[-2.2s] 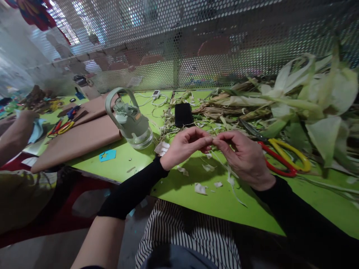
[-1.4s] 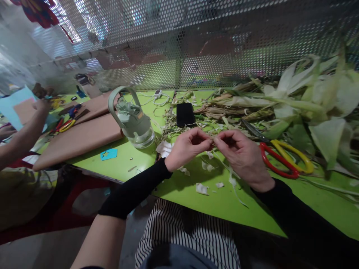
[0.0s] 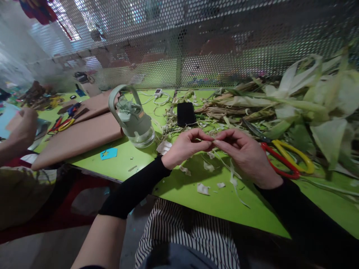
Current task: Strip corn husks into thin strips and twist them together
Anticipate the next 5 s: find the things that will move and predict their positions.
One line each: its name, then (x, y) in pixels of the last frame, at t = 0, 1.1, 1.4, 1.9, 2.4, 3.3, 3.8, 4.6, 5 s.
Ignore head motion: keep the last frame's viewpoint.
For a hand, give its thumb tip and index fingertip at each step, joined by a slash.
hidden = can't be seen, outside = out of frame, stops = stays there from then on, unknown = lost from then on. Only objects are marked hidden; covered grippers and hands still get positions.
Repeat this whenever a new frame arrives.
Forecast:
thin corn husk thread: (214, 141) (227, 131) (229, 127) (229, 125) (226, 131) (219, 137) (217, 138) stops
left hand: (215, 143)/(210, 141) (200, 135)/(202, 134) (206, 141)/(207, 137) (214, 143)/(212, 144) (211, 135)/(209, 129) (220, 138)/(215, 135) (222, 141)/(215, 136) (217, 136)/(211, 135) (219, 137)/(212, 131)
right hand: (212, 141)/(216, 140) (224, 129)/(228, 130) (225, 126)/(231, 128) (226, 126)/(233, 127) (225, 127)/(231, 128) (215, 136)/(219, 135) (215, 137)/(216, 137) (214, 139)/(213, 139) (216, 137)/(213, 138)

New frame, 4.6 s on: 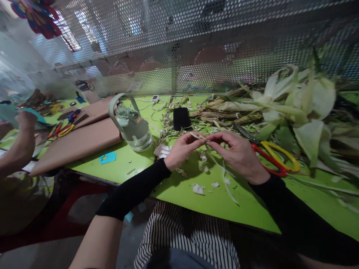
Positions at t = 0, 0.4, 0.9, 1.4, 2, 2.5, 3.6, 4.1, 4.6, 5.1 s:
twisted corn husk cord: (203, 139) (203, 138) (202, 141) (201, 144) (203, 144) (204, 145) (202, 143) (202, 143) (204, 143) (204, 147)
left hand: (208, 139)/(203, 138) (210, 139)/(205, 134) (211, 142)/(203, 140) (207, 149)/(202, 141) (205, 148)/(204, 140) (206, 146)/(203, 141) (200, 134)/(198, 138) (210, 149)/(203, 139) (202, 147)/(204, 141) (203, 143)/(202, 133)

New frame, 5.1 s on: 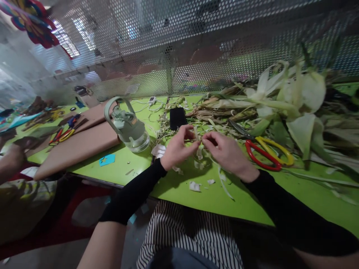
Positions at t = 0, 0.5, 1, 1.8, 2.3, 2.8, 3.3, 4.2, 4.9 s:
twisted corn husk cord: (200, 145) (195, 142) (193, 138) (192, 140) (202, 135) (205, 136) (203, 134) (199, 133) (198, 136)
left hand: (198, 141)/(196, 131) (202, 143)/(196, 143) (200, 141)/(193, 140) (198, 144)/(195, 145) (206, 137)/(201, 138) (204, 141)/(204, 140) (198, 141)/(196, 142) (194, 140)/(193, 146) (194, 142)/(191, 147)
right hand: (201, 139)/(203, 143) (200, 142)/(198, 144) (200, 140)/(199, 141) (198, 144)/(197, 146) (202, 135)/(206, 142) (199, 143)/(198, 142) (198, 140)/(198, 136) (198, 137)/(202, 134) (196, 141)/(197, 138)

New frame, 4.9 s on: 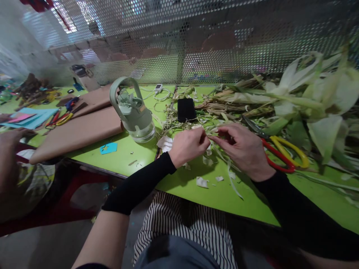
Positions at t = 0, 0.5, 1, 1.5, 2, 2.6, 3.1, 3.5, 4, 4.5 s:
twisted corn husk cord: (211, 131) (211, 131) (192, 102) (177, 91) (202, 108) (180, 90) (186, 92) (203, 102) (183, 94) (180, 93)
long pale corn husk strip: (232, 183) (232, 183) (232, 183) (232, 183) (221, 161) (225, 161) (223, 154) (228, 150) (233, 143) (282, 113)
left hand: (206, 136)/(201, 141) (206, 139)/(202, 143) (190, 111)/(190, 117) (174, 99)/(177, 105) (198, 115)/(197, 122) (180, 98)/(183, 104) (185, 99)/(190, 105) (201, 114)/(203, 119) (188, 106)/(188, 109) (183, 103)/(183, 105)
right hand: (210, 136)/(210, 133) (212, 135)/(209, 136) (232, 125)/(233, 127) (229, 154)/(231, 155) (224, 145)/(227, 148) (244, 122)/(242, 123) (204, 134)/(213, 139) (215, 122)/(223, 127) (224, 128)/(228, 134) (285, 91)/(293, 99)

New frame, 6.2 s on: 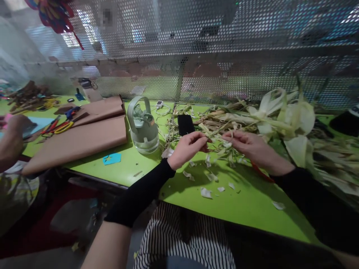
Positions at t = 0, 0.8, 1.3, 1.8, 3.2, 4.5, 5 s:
twisted corn husk cord: (216, 137) (214, 142) (224, 144) (224, 142) (213, 134) (227, 154) (212, 152)
left hand: (208, 137)/(207, 143) (208, 146)/(207, 150) (214, 149)/(216, 150) (211, 149)/(211, 148) (207, 139)/(204, 142) (217, 154)/(218, 157) (204, 139)/(205, 144)

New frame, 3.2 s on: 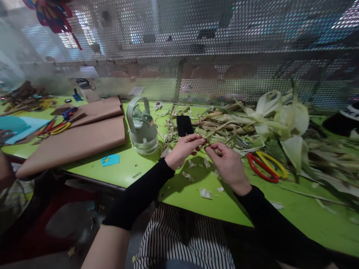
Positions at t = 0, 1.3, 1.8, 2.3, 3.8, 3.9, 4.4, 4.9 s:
twisted corn husk cord: (212, 134) (226, 155) (211, 153) (191, 122) (213, 147) (210, 149) (209, 149) (212, 141)
left hand: (206, 140)/(203, 142) (216, 155)/(217, 157) (203, 140)/(204, 145) (183, 121)/(184, 125) (203, 138)/(206, 143) (202, 139)/(203, 143) (203, 147)/(203, 153) (211, 138)/(207, 144)

